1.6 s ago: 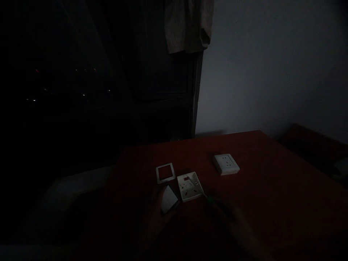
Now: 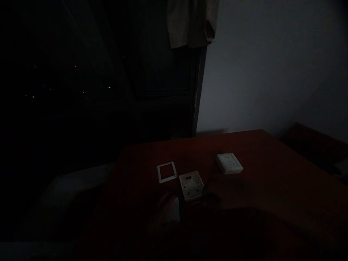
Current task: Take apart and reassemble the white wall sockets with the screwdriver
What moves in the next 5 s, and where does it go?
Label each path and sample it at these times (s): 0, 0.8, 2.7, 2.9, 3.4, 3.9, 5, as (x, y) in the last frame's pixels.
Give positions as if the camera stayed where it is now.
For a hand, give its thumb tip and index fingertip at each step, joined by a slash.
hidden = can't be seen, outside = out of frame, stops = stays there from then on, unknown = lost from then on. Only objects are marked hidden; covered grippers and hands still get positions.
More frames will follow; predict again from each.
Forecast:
green-handled screwdriver: (207, 202) (211, 217) (201, 210) (201, 213) (211, 215) (219, 211) (214, 188)
dark gray switch module: (174, 210) (170, 213) hidden (175, 215) (173, 214) (173, 214) (185, 190)
white rocker cover: (173, 198) (168, 181) (169, 171) stops
white rocker cover: (171, 215) (164, 212) hidden (165, 213) (163, 194) (164, 173) (162, 173)
right hand: (207, 201)/(207, 203) (216, 221)/(209, 224) (203, 213)/(193, 214) (203, 216)/(190, 217) (215, 221)/(203, 217) (223, 213)/(214, 215) (215, 187)/(211, 192)

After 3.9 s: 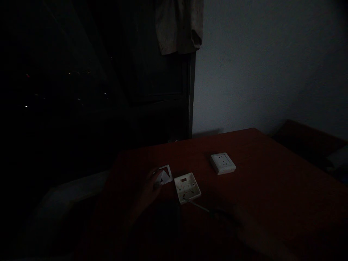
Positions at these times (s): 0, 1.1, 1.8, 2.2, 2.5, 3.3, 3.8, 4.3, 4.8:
green-handled screwdriver: (213, 212) (209, 189) stops
dark gray switch module: (169, 218) (180, 194) (189, 186) stops
left hand: (159, 184)/(163, 171) (181, 206)/(178, 180) (192, 197)/(189, 175) (193, 199)/(190, 176) (192, 199)/(191, 177) (159, 192)/(159, 183) (136, 202)/(139, 202) (156, 201)/(160, 200) (189, 182)/(196, 180)
right hand: (216, 215)/(209, 217) (209, 188)/(206, 194) stops

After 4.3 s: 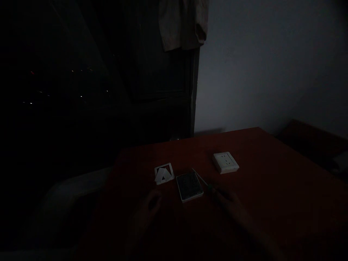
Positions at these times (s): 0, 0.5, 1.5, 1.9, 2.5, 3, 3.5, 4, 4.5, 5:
green-handled screwdriver: (211, 188) (212, 189) (212, 185) (223, 174) (211, 165) (210, 165) (209, 167) stops
left hand: (157, 199)/(161, 197) (191, 180)/(198, 178) (193, 185)/(198, 175) (189, 194)/(190, 177) (190, 197)/(191, 179) stops
right hand: (212, 189)/(209, 193) (213, 188)/(209, 192) (215, 190)/(210, 188) (228, 179)/(221, 164) (213, 157)/(213, 154) (212, 158)/(212, 154) (210, 160)/(210, 156) (211, 158)/(211, 155) (210, 159)/(210, 155) (206, 163)/(207, 157)

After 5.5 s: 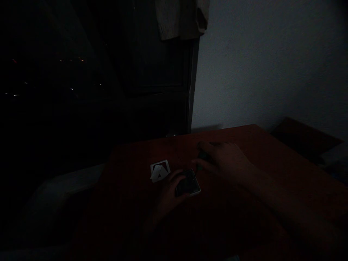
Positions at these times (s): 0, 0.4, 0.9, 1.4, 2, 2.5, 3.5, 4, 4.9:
right hand: (199, 158)/(200, 152) (199, 155)/(199, 146) (203, 161)/(194, 151) (202, 162)/(194, 153) (199, 156)/(197, 147) (199, 156)/(199, 150) (202, 164)/(190, 149) (203, 161)/(192, 146) (204, 163)/(190, 150)

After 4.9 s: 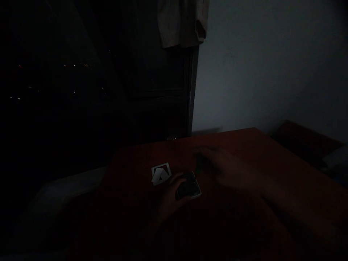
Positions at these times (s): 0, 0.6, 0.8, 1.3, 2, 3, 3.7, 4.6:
green-handled screwdriver: (199, 165) (199, 164) (200, 164) (200, 163) (199, 164) (208, 170) (207, 170) (203, 171)
small metal screw: hidden hidden hidden hidden hidden hidden (155, 186) (176, 193)
left hand: (188, 197)/(189, 181) (188, 198)/(188, 180) (188, 198)/(189, 181) (187, 197)/(189, 181) (188, 198)/(189, 182) (140, 187)/(139, 182) (154, 191)/(156, 191) (175, 192)/(175, 192)
right hand: (205, 166)/(191, 153) (201, 159)/(196, 150) (201, 158)/(198, 151) (199, 161)/(201, 157) (205, 165)/(195, 156) (206, 161)/(217, 160) (206, 162)/(212, 161) (208, 159)/(211, 158)

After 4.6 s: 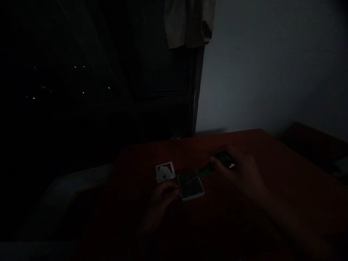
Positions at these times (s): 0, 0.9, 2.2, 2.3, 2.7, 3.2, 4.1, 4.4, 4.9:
green-handled screwdriver: (207, 170) (206, 170) (209, 168) (209, 168) (203, 169) (200, 168) (197, 170) (197, 170) (192, 166)
small metal screw: (179, 191) (181, 188) (182, 183) (182, 183) (183, 187) stops
left hand: (178, 189)/(178, 189) (181, 190)/(181, 187) (181, 183)/(183, 182) (182, 184)/(184, 183) (182, 186)/(184, 183) (182, 188)/(184, 183) stops
right hand: (212, 158)/(215, 157) (210, 161)/(213, 158) (212, 160)/(217, 158) (212, 160)/(216, 158) (204, 162)/(208, 158) (199, 162)/(205, 159) (196, 165)/(202, 161) (195, 164)/(201, 160) (191, 167)/(195, 160)

